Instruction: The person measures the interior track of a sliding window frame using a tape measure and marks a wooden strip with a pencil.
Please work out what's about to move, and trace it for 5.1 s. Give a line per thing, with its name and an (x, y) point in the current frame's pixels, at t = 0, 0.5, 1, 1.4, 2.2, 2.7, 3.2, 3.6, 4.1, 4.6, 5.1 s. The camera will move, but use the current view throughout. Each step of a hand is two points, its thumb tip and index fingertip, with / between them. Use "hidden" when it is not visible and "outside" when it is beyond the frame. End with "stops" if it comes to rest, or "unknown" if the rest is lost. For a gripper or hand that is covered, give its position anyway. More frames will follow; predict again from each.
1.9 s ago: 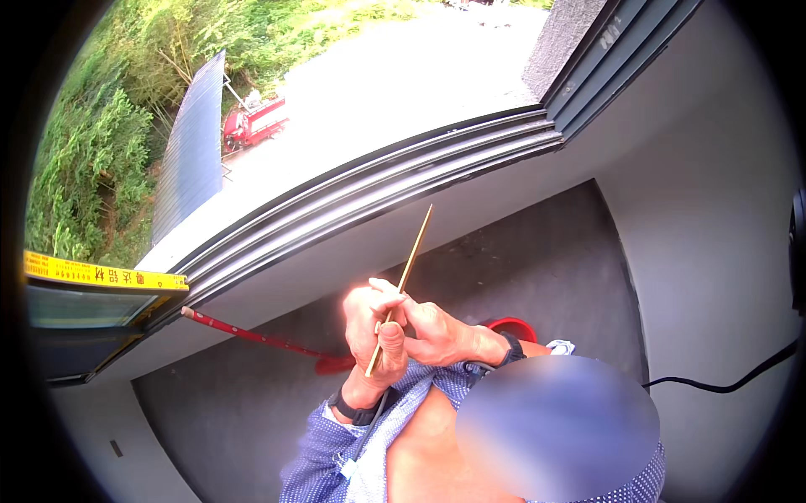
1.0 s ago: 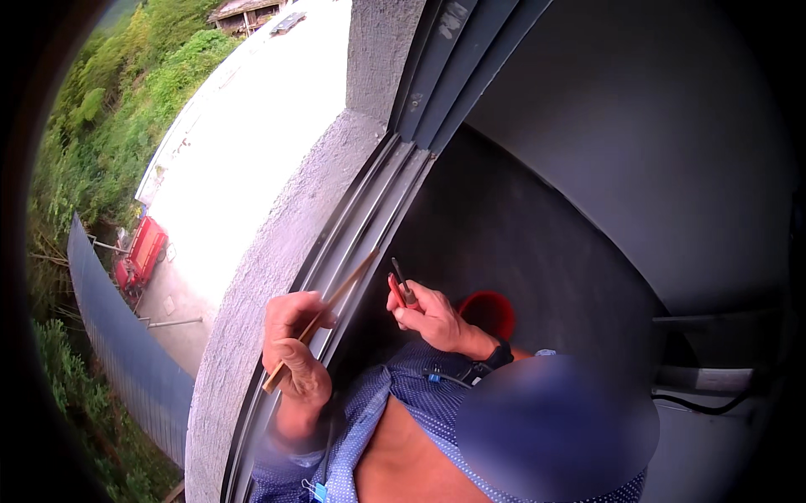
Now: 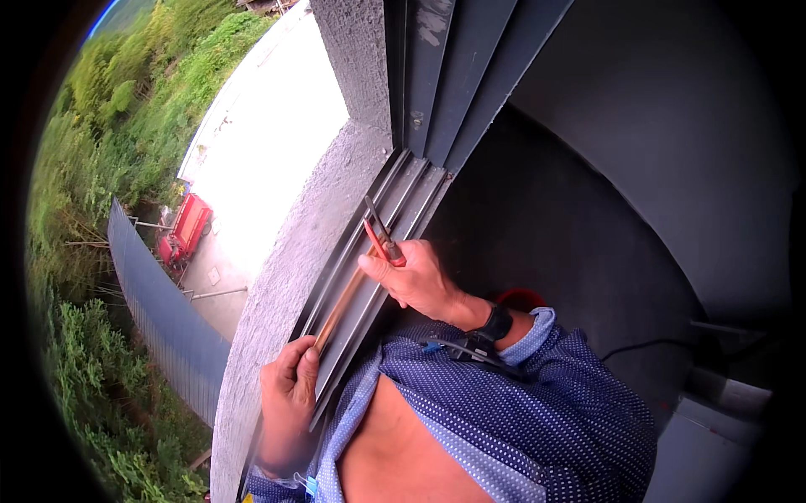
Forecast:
thin wooden strip: (343, 306) (321, 335) (359, 244) (375, 219) (378, 215) (378, 213) (375, 220) (266, 215) (262, 253) (332, 269) (372, 214)
red pencil and screwdriver bunch: (384, 241) (402, 232) (394, 239) stops
left hand: (316, 350)/(314, 342) (303, 381)/(304, 390) (339, 293)/(338, 301) (349, 268)/(347, 278) (352, 265)/(354, 276) (355, 260)/(356, 274) (347, 270)/(350, 284) (253, 266)/(258, 276) (246, 284)/(243, 276) (297, 305)/(299, 312) (343, 251)/(338, 270)
right hand: (364, 257)/(382, 278) (379, 243)/(388, 252) (377, 251)/(386, 255) (376, 255)/(385, 254) (375, 252)/(383, 252) (374, 252)/(382, 250) (375, 250)/(382, 248) (372, 252)/(381, 249) (374, 250)/(382, 250) stops

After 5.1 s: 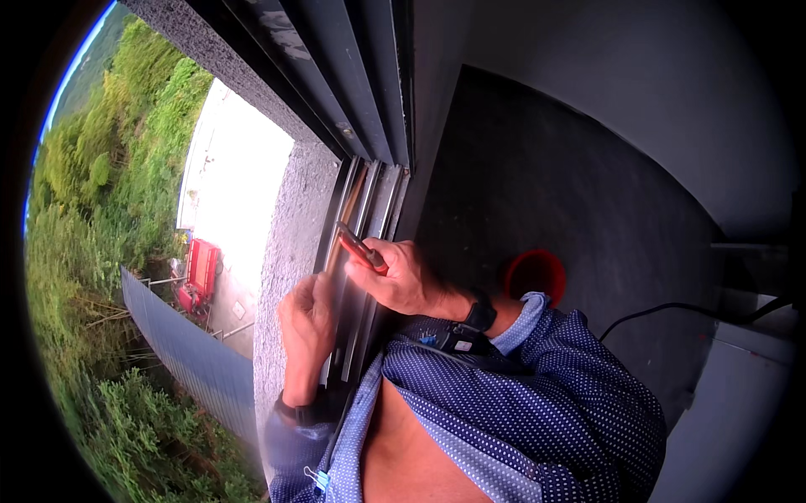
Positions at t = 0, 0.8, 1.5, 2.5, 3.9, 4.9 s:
thin wooden strip: (341, 230) (333, 236) (233, 288) (365, 302) (374, 230) (318, 256)
red pencil and screwdriver bunch: (363, 249) (367, 249) (367, 249) (443, 214) (440, 221) (425, 223)
left hand: (322, 275)/(325, 293) (314, 289)/(327, 311) (227, 331)/(224, 328) (341, 351)/(345, 360) (356, 287)/(360, 297) (294, 311)/(296, 312)
right hand: (350, 266)/(364, 266) (351, 263)/(364, 261) (351, 266)/(364, 266) (417, 227)/(418, 234) (411, 234)/(414, 248) (403, 236)/(407, 244)

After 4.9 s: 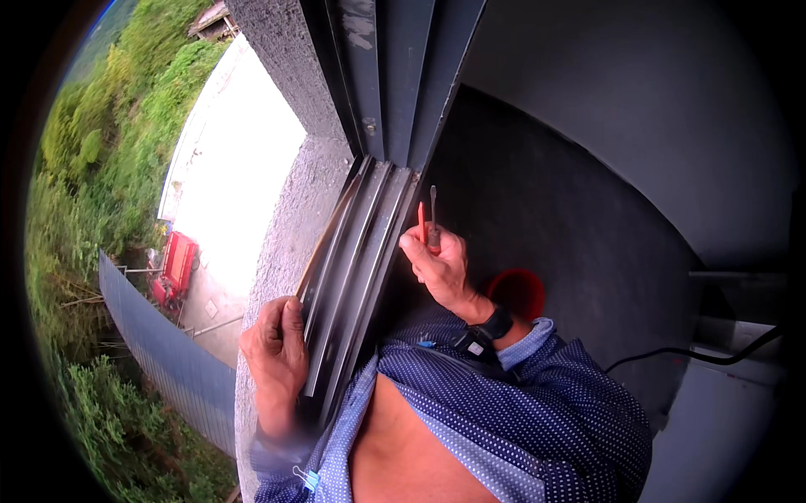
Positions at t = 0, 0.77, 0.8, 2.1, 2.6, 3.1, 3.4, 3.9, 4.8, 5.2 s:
thin wooden strip: (321, 248) (373, 261) (373, 261) (366, 280) (375, 276) (391, 234) (393, 234) (394, 233) (360, 254) (379, 256)
red pencil and screwdriver bunch: (427, 226) (433, 225) (434, 225) (436, 214) (439, 213) (447, 212) (443, 211) (444, 217) stops
left hand: (292, 301)/(293, 303) (348, 308)/(343, 324) (350, 310)/(344, 324) (338, 325)/(349, 356) (354, 319)/(360, 354) (370, 278)/(378, 308) (371, 276)/(381, 307) (372, 280)/(383, 308) (335, 305)/(348, 336) (358, 300)/(364, 332)
right hand: (406, 236)/(407, 246) (411, 235)/(411, 244) (411, 235)/(412, 244) (414, 224)/(415, 232) (417, 225)/(416, 231) (424, 224)/(423, 229) (420, 223)/(420, 228) (422, 228)/(421, 231) stops

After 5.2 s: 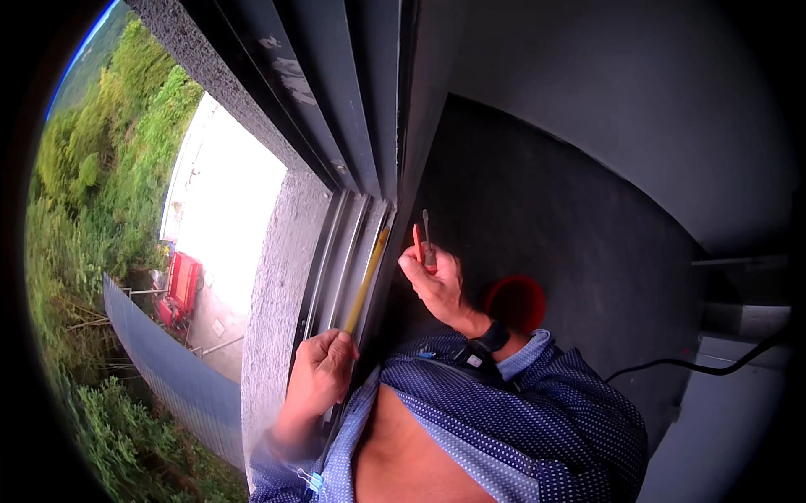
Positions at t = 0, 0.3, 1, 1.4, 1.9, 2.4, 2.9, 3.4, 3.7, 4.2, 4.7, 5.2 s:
thin wooden strip: (363, 289) (374, 265) (361, 280) (365, 285) (378, 263) (354, 276) (369, 282) (343, 266) (371, 289) (373, 266) (336, 279) (350, 286)
left hand: (346, 332)/(354, 361) (358, 311)/(366, 337) (341, 333)/(353, 359) (345, 335)/(353, 358) (365, 310)/(377, 333) (334, 328)/(351, 351) (355, 321)/(367, 345) (328, 325)/(350, 345) (350, 337)/(365, 359) (361, 302)/(373, 326) (323, 329)/(344, 349) (337, 323)/(351, 346)

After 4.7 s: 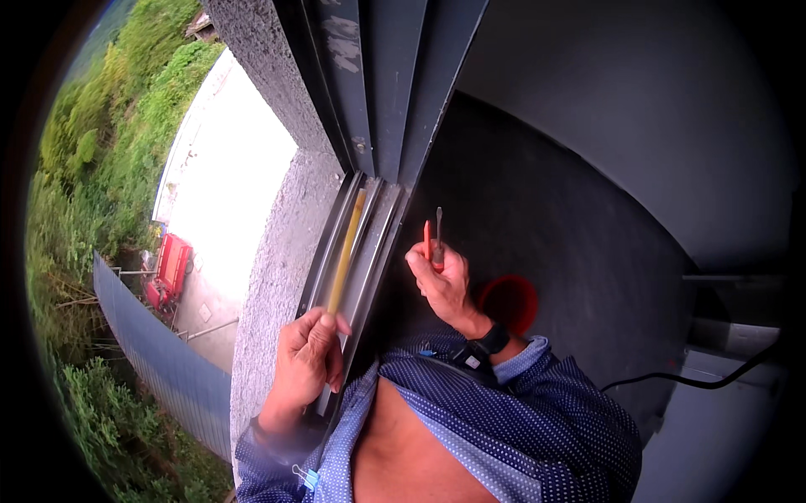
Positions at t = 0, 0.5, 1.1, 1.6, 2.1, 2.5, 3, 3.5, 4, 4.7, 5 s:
thin wooden strip: (344, 260) (356, 270) (306, 258) (342, 259) (297, 236) (354, 252) (318, 311) (290, 397) (299, 494) outside outside
red pencil and screwdriver bunch: (433, 244) (426, 244) (424, 243) (427, 242) (425, 240) (428, 237) (404, 239) (310, 396) (295, 458) (262, 444) (254, 436)
left hand: (327, 312)/(347, 335) (341, 308)/(353, 333) (300, 311)/(321, 332) (332, 289)/(345, 313) (297, 293)/(323, 312) (343, 288)/(357, 310) (322, 356)/(336, 363) (325, 433)/(325, 420) (316, 494)/(285, 489) outside outside
right hand: (410, 253)/(412, 261) (405, 254)/(406, 259) (403, 255)/(406, 259) (406, 252)/(406, 260) (404, 250)/(406, 258) (406, 249)/(408, 258) (382, 257)/(384, 259) (312, 401)/(278, 404) (301, 464)/(282, 461) (273, 456)/(262, 455) (264, 448)/(256, 446)

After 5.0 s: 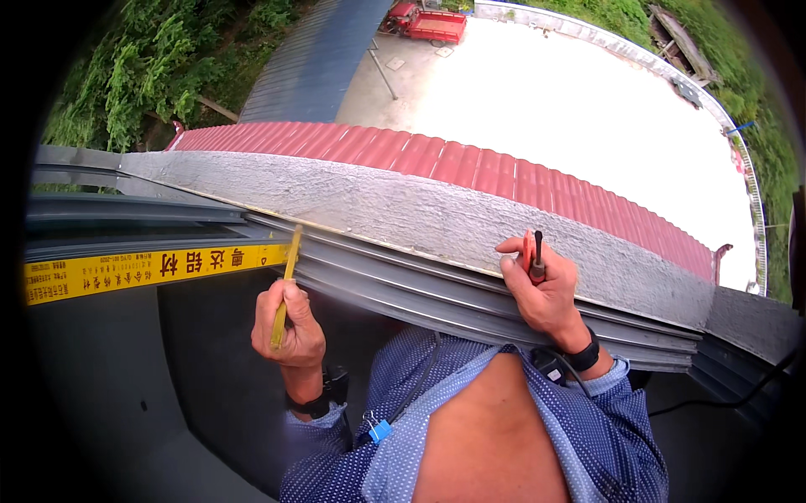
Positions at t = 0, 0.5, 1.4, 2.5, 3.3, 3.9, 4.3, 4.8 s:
thin wooden strip: (286, 287) (496, 329) (543, 343) (679, 378) (693, 375) (681, 384) (574, 345) (571, 314)
red pencil and screwdriver bunch: (531, 255) (582, 247) (527, 316) (689, 367) (701, 363) (692, 362) (586, 316) (570, 291)
left hand: (293, 283)/(292, 278) (512, 331)/(501, 327) (374, 242)/(372, 228) (366, 239)/(366, 228) (364, 238)/(365, 229) (368, 238)/(367, 229) (494, 300)/(503, 281) (520, 317)/(511, 310)
right hand: (504, 262)/(502, 248) (540, 247)/(537, 236) (498, 325)/(499, 321) (678, 360)/(672, 363) (691, 360)/(684, 362) (676, 356)/(670, 361) (598, 333)/(601, 343) (571, 314)/(581, 319)

